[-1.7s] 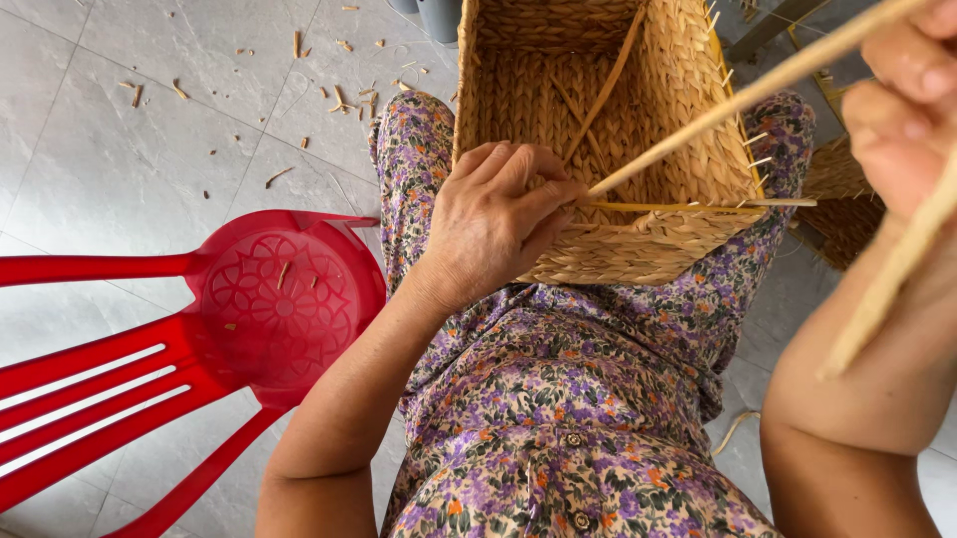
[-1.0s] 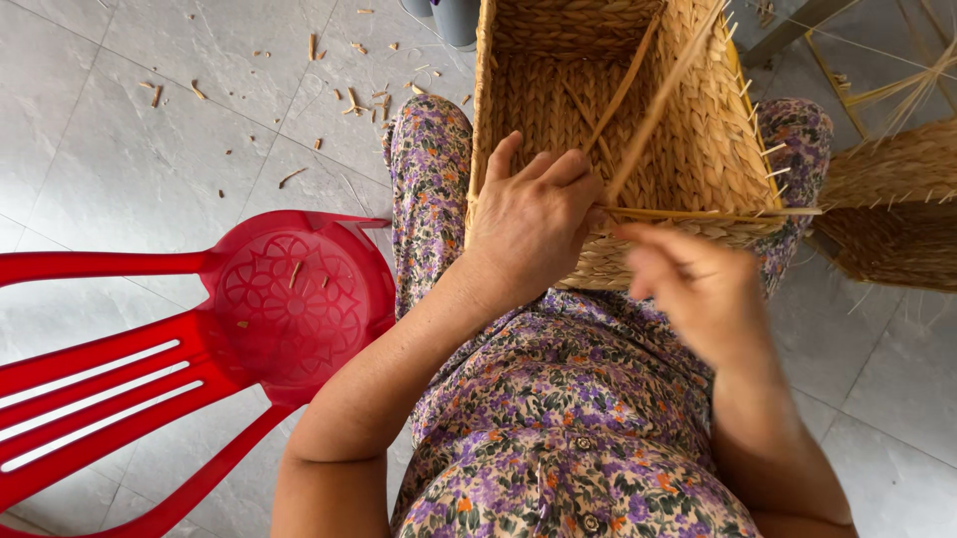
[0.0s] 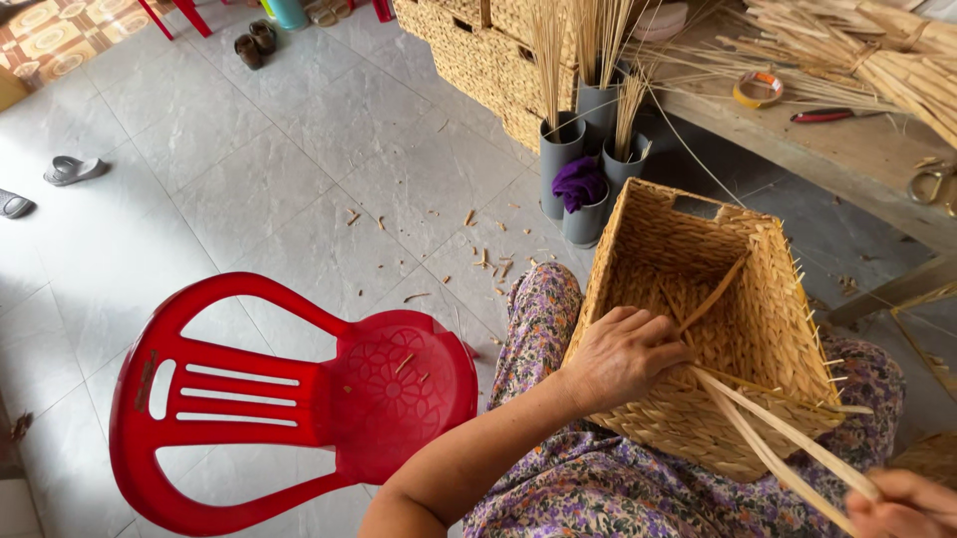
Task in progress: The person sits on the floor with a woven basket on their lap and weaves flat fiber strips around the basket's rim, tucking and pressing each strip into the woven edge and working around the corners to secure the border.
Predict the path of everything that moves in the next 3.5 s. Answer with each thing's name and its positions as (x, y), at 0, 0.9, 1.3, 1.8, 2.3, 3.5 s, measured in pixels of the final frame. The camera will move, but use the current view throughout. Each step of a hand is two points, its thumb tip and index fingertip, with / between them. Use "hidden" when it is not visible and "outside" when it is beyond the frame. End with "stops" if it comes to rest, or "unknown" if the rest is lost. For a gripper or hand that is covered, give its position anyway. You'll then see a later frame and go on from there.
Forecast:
long flat pale fiber strip: (800, 441) (737, 437) (890, 353) (816, 362) (742, 476) (784, 342)
left hand: (671, 370)/(684, 357) (678, 375)/(679, 366) (676, 377)/(676, 364) (672, 378)/(683, 369) (678, 380)/(694, 359) (697, 384)/(688, 377)
right hand: (852, 483)/(833, 463) (790, 434)/(757, 408) (952, 421)/(907, 385) (706, 452)/(708, 436) outside/(774, 535) (712, 428)/(720, 405)

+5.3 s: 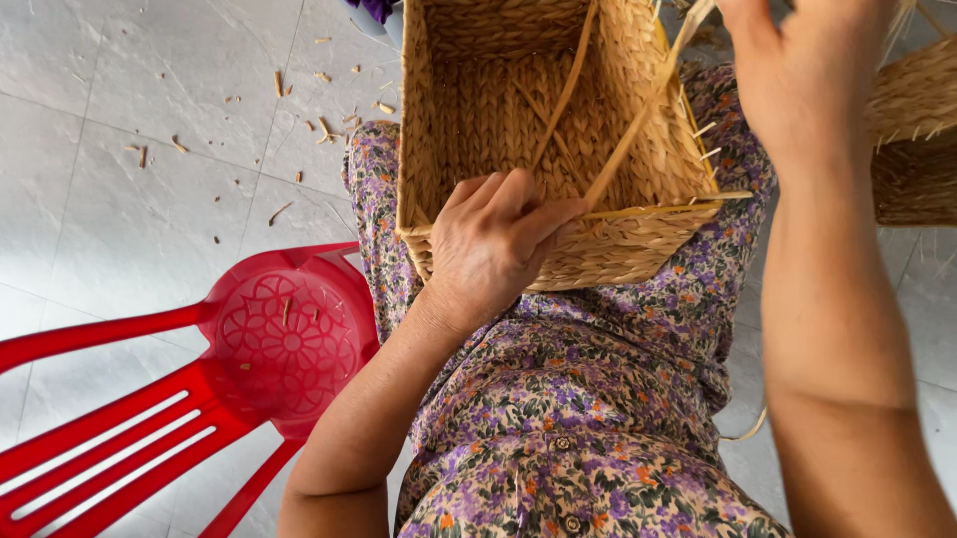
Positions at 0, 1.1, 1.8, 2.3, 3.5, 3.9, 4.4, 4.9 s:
long flat pale fiber strip: (665, 75) (578, 224) (676, 315) (839, 63) (597, 229) (613, 232) (654, 283) (807, 63)
left hand: (568, 227)/(580, 207) (566, 226)/(559, 219) (568, 227)/(582, 200) (575, 222)/(599, 193) (580, 215)/(610, 172) (592, 209)/(610, 175) (576, 225)/(596, 188) (587, 228)/(613, 192)
right hand: outside (584, 257)/(584, 248) (709, 336)/(702, 358) (905, 94)/(816, 89) (603, 241)/(621, 229) (622, 251)/(631, 240) (680, 312)/(659, 312) (887, 78)/(811, 97)

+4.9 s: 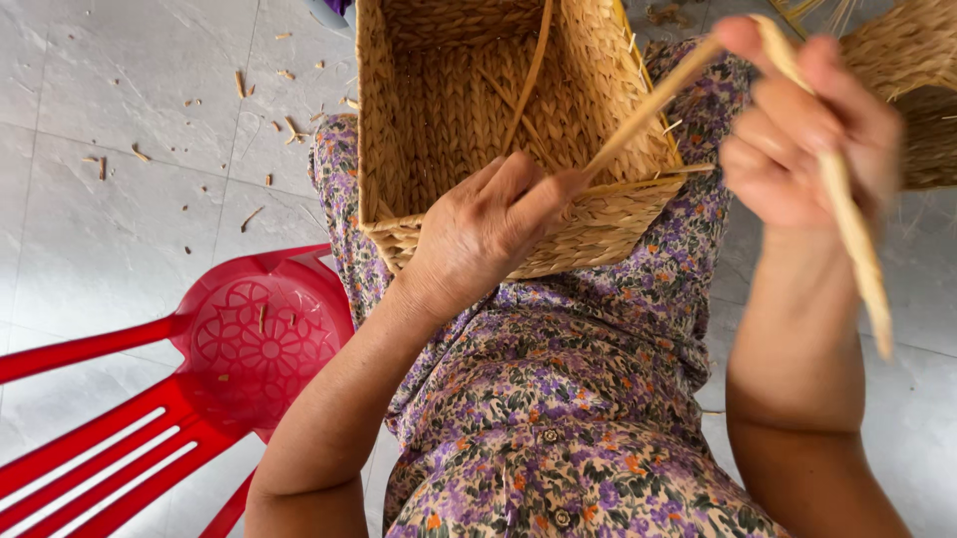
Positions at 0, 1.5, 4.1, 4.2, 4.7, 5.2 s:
long flat pale fiber strip: (763, 33) (569, 224) (615, 38) (602, 56) (581, 84) (552, 81)
left hand: (556, 213)/(578, 175) (552, 205)/(566, 178) (591, 195)/(571, 176) (587, 203)/(569, 186) (583, 210)/(558, 184) (563, 221)/(558, 177)
right hand: (841, 44)/(769, 67) (572, 249)/(584, 241) outside/(651, 19) (626, 11)/(611, 45) (591, 68)/(579, 98) (566, 117)/(573, 137)

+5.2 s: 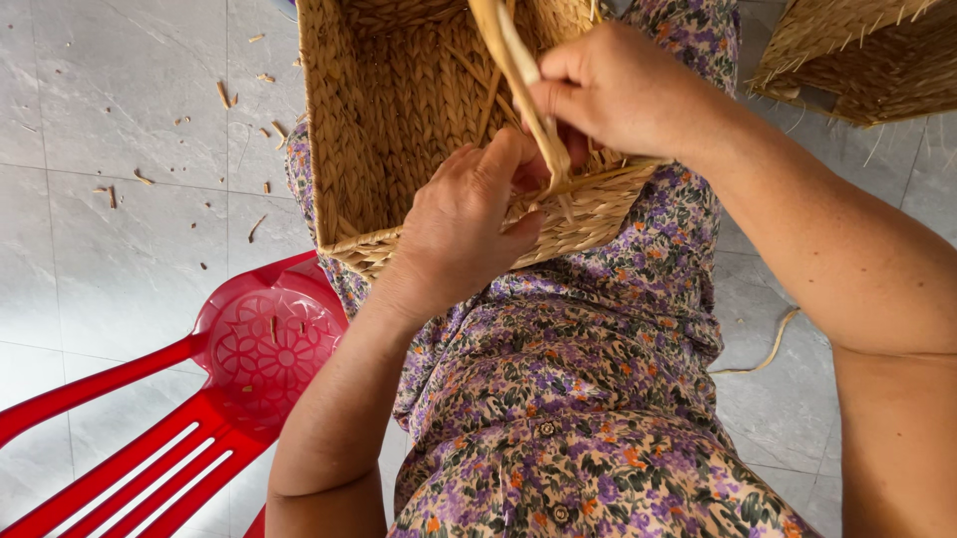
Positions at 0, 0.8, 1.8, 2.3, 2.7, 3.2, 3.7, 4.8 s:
long flat pale fiber strip: (511, 60) (582, 294) (728, 169) (660, 115) (620, 83) (581, 53) (557, 56) (563, 62)
left hand: (537, 213)/(522, 170) (536, 172)/(522, 170) (575, 206)/(553, 177) (563, 191)/(560, 165) (598, 151)/(567, 153) (575, 200)/(544, 177) (560, 202)/(535, 176) (550, 199)/(536, 172)
right hand: (532, 97)/(544, 117) (639, 396)/(644, 403) (667, 193)/(646, 180) unknown

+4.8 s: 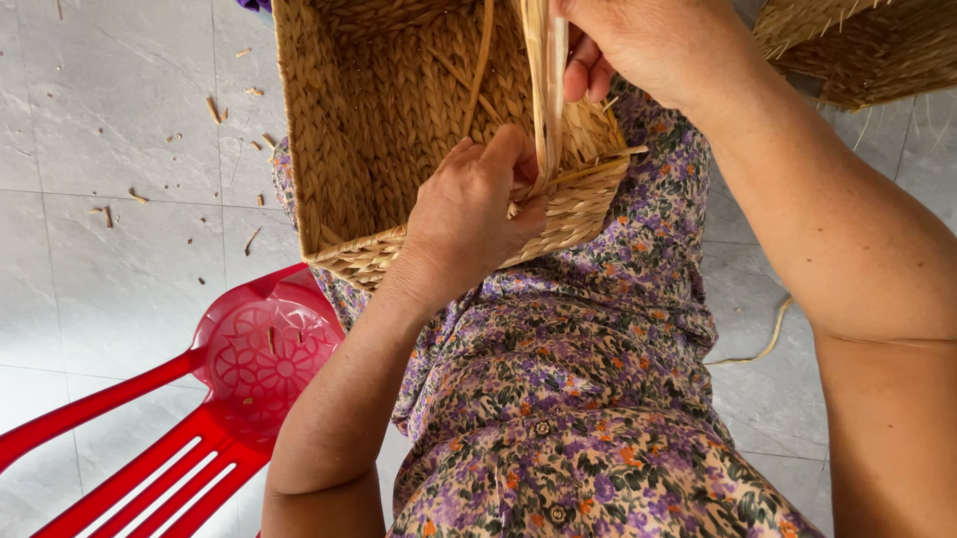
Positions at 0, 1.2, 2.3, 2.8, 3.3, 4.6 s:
long flat pale fiber strip: (541, 60) (680, 348) (509, 30) (537, 35) (559, 38) (538, 76)
left hand: (536, 197)/(520, 171) (537, 146)/(519, 154) (549, 180)/(525, 178) (552, 158)/(530, 160) (570, 182)/(544, 161) (545, 150)/(527, 154)
right hand: outside/(552, 26) (661, 272)/(656, 257) (513, 56)/(504, 52) unknown

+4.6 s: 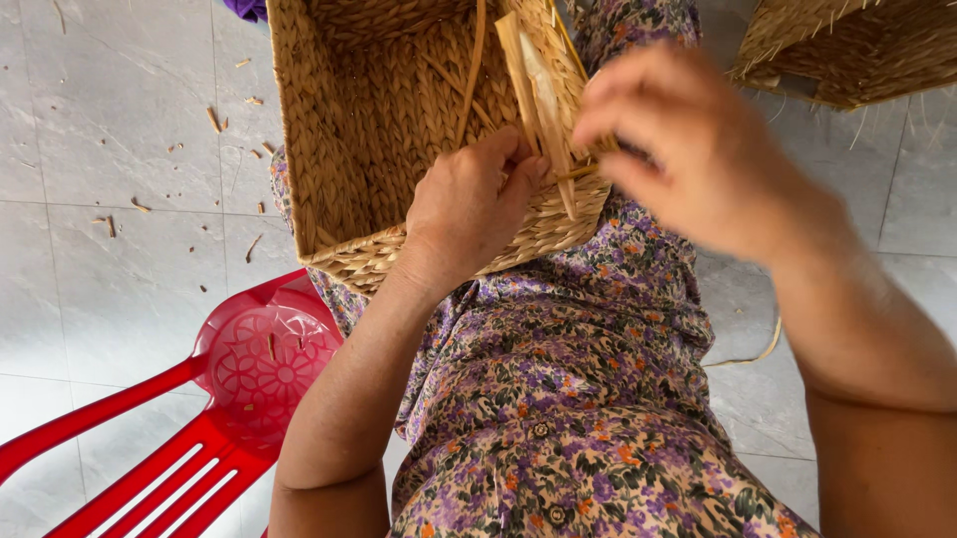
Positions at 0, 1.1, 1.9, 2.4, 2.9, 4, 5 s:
long flat pale fiber strip: (531, 90) (608, 280) (690, 352) (555, 47) (603, 40) (555, 79) (684, 289)
left hand: (539, 162)/(522, 166) (543, 152)/(521, 168) (548, 191)/(551, 170) (563, 174)/(541, 171) (562, 180)/(551, 155) (562, 197)/(536, 158) (567, 164)/(541, 167)
right hand: (603, 164)/(600, 145) (561, 220)/(550, 203) (606, 268)/(598, 249) outside/(552, 2) outside/(622, 11) (566, 2)/(561, 38) (714, 308)/(717, 295)

